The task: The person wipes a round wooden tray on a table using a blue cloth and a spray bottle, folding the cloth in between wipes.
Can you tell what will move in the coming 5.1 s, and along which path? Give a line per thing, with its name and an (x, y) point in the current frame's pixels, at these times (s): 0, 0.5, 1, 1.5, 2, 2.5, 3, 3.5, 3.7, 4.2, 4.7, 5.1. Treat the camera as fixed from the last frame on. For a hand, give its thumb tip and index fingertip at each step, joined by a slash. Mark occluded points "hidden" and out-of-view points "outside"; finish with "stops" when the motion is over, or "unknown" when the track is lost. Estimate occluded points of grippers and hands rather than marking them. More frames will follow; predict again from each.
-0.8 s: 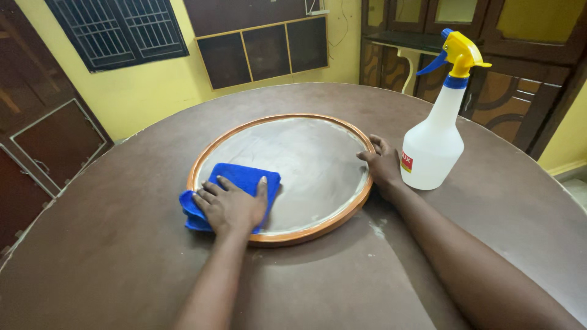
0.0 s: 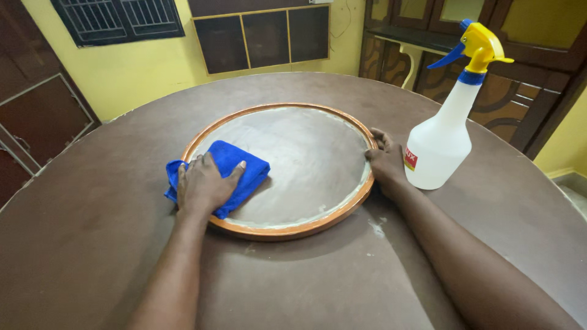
blue cloth: (220, 178) (219, 175) (214, 166) (222, 177) (222, 177) (213, 165) (232, 190) (211, 159) (212, 154) (243, 132) (301, 128) (324, 141)
left hand: (245, 166)/(208, 152) (253, 170)/(213, 172) (238, 173)/(206, 160) (256, 178)/(219, 175) (264, 173)/(230, 184) (243, 166)/(206, 163) (276, 184)/(250, 194) (245, 165)/(215, 172) (247, 161)/(216, 156) (272, 142)/(258, 124) (325, 145)/(316, 124) (349, 164)/(341, 139)
right hand: (367, 152)/(369, 132) (366, 149)/(373, 136) (368, 151)/(366, 134) (363, 145)/(377, 132) (370, 153)/(374, 134) (367, 149)/(372, 132) (367, 152)/(371, 135) (368, 152)/(371, 133) (369, 151)/(373, 133) (369, 154)/(372, 135) (369, 156)/(368, 138) (370, 140)/(362, 139)

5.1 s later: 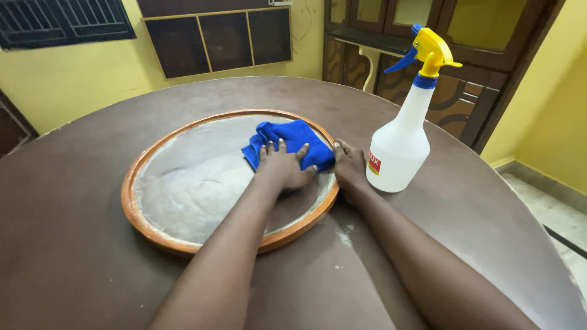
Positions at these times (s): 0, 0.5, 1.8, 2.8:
blue cloth: (289, 147) (275, 187) (209, 151) (277, 180)
left hand: (315, 170)/(306, 144) (310, 157)/(286, 171) (243, 149)/(232, 133) (315, 196)/(311, 168)
right hand: (335, 144)/(327, 144) (331, 144)/(332, 139) (326, 155)/(335, 142) (331, 156)/(337, 138)

